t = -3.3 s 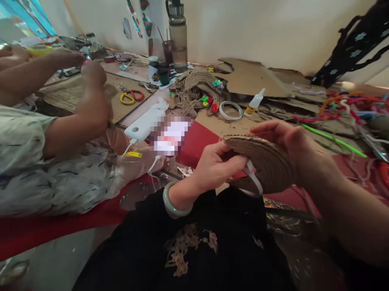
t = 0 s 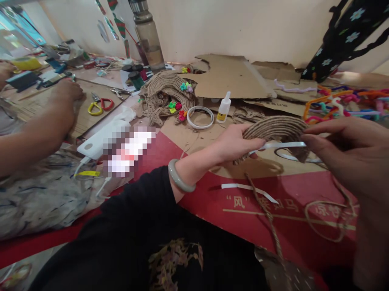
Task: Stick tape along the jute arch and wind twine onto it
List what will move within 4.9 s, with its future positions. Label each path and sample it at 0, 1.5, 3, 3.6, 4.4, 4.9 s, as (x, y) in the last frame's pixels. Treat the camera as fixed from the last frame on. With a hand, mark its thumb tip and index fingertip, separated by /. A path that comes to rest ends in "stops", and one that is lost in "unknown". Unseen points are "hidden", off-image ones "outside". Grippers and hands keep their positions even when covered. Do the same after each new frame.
left hand: (266, 142)/(263, 143) (281, 130)/(262, 137) (276, 139)/(264, 147) (292, 156)/(268, 150) (269, 153)/(266, 150) (271, 154)/(268, 153)

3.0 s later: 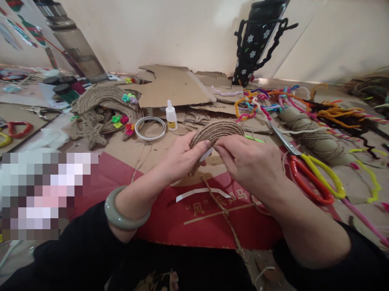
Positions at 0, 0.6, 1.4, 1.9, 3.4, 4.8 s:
jute-wrapped crescent arch: (216, 132) (215, 134) (216, 134) (216, 135) (211, 145) (206, 137)
left hand: (212, 140)/(206, 149) (224, 153)/(209, 151) (211, 154)/(208, 152) (213, 154)/(209, 154) (208, 157)/(208, 156) (203, 150)/(200, 150)
right hand: (218, 145)/(218, 149) (218, 144)/(219, 147) (219, 145)/(221, 152) (219, 146)/(222, 152) (221, 148)/(225, 138) (222, 144)/(219, 150)

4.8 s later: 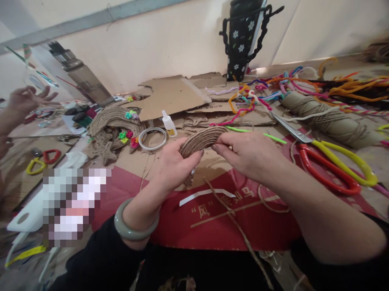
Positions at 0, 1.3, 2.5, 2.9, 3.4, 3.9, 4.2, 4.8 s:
jute-wrapped crescent arch: (202, 140) (204, 141) (181, 129) (180, 129) (181, 130) (184, 130) (183, 130) (186, 133)
thin roll of white tape: hidden hidden (202, 160) (210, 169) (211, 191) (213, 196) (211, 195) (208, 194)
left hand: (200, 152)/(197, 153) (204, 151)/(200, 151) (185, 139)/(179, 140) (190, 141)/(182, 140) (190, 139)/(183, 139) (197, 142)/(188, 139) (196, 142)/(186, 139) (199, 143)/(190, 141)
right hand: (218, 144)/(218, 150) (214, 141)/(223, 135) (212, 142)/(207, 142) (204, 146)/(196, 150) (198, 162)/(196, 157) (207, 127)/(210, 137) (211, 123)/(213, 135) (207, 131)/(214, 140)

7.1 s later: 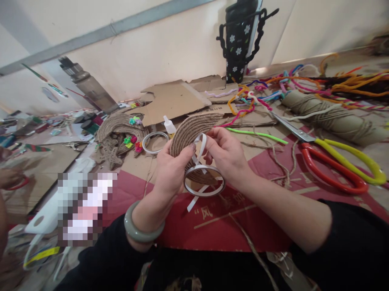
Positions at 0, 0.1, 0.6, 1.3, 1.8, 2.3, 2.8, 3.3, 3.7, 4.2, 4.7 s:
jute-wrapped crescent arch: (184, 136) (184, 136) (187, 142) (187, 142) (186, 141) (187, 142) (187, 142) (186, 142) (189, 142) (191, 146) (190, 148)
thin roll of white tape: (204, 180) (205, 180) (213, 185) (207, 182) (206, 183) (204, 182) (206, 180) (205, 183) (207, 186) (209, 183) (209, 188)
left hand: (198, 143)/(191, 141) (198, 143)/(191, 140) (200, 147)/(195, 144) (199, 146)/(195, 149) (198, 144)/(192, 147) (199, 146)/(194, 148) (198, 145)/(193, 149) (201, 146)/(194, 147) (201, 148)/(195, 149) (204, 152)/(198, 147) (203, 155)/(199, 150)
right hand: (196, 135)/(204, 140) (195, 135)/(203, 140) (195, 146)/(201, 149) (206, 142)/(204, 148) (202, 142)/(204, 146) (203, 144)/(201, 147) (199, 142)/(205, 146) (195, 138)/(206, 141) (193, 141)/(207, 141) (196, 151)/(205, 148) (195, 156)/(201, 153)

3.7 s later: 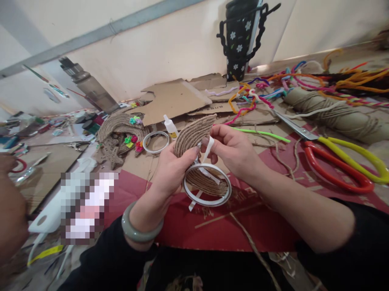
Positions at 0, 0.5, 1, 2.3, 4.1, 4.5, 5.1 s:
jute-wrapped crescent arch: (188, 141) (191, 145) (190, 147) (195, 160) (194, 165) (195, 165) (199, 153)
thin roll of white tape: (207, 185) (209, 182) (209, 187) (211, 198) (208, 184) (211, 186) (202, 171)
large red and yellow scissors: (320, 143) (320, 143) (320, 143) (320, 143) (337, 151) (375, 159) (250, 155)
left hand: (201, 147)/(195, 148) (204, 151)/(198, 146) (203, 154)/(199, 149) (208, 155)/(201, 150) (199, 147)/(195, 143) (199, 145)/(196, 142) (185, 135)/(181, 133)
right hand: (193, 140)/(208, 140) (196, 150)/(205, 147) (195, 155)/(201, 152) (205, 134)/(210, 146) (335, 160)/(334, 147) (331, 170)/(329, 140) (237, 162)/(236, 146)

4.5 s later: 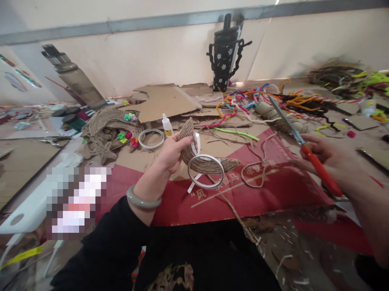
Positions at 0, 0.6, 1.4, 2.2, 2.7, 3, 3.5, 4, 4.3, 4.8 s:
jute-wrapped crescent arch: (192, 155) (197, 144) (202, 147) (204, 147) (203, 147) (203, 149) (204, 153) (202, 153) (202, 152) (200, 151)
thin roll of white tape: (205, 171) (199, 158) (201, 161) (202, 159) (201, 158) (200, 159) (200, 162) stops
large red and yellow scissors: (305, 150) (234, 147) (231, 149) (231, 149) (231, 148) stops
left hand: (197, 138)/(193, 137) (187, 129)/(182, 128) (190, 132)/(177, 137) (191, 131)/(180, 133) (192, 131)/(182, 130) (191, 130)/(182, 130) (193, 130)/(183, 131) (191, 132)/(182, 132) (193, 131)/(183, 131) (195, 133)/(184, 131)
right hand: (284, 158)/(282, 139) (224, 154)/(223, 142) (236, 153)/(227, 144) (237, 151)/(228, 144) (236, 150)/(229, 144) (237, 149)/(229, 142) (235, 148)/(231, 140) (237, 150)/(229, 143) (233, 149)/(229, 142) (232, 151)/(227, 144)

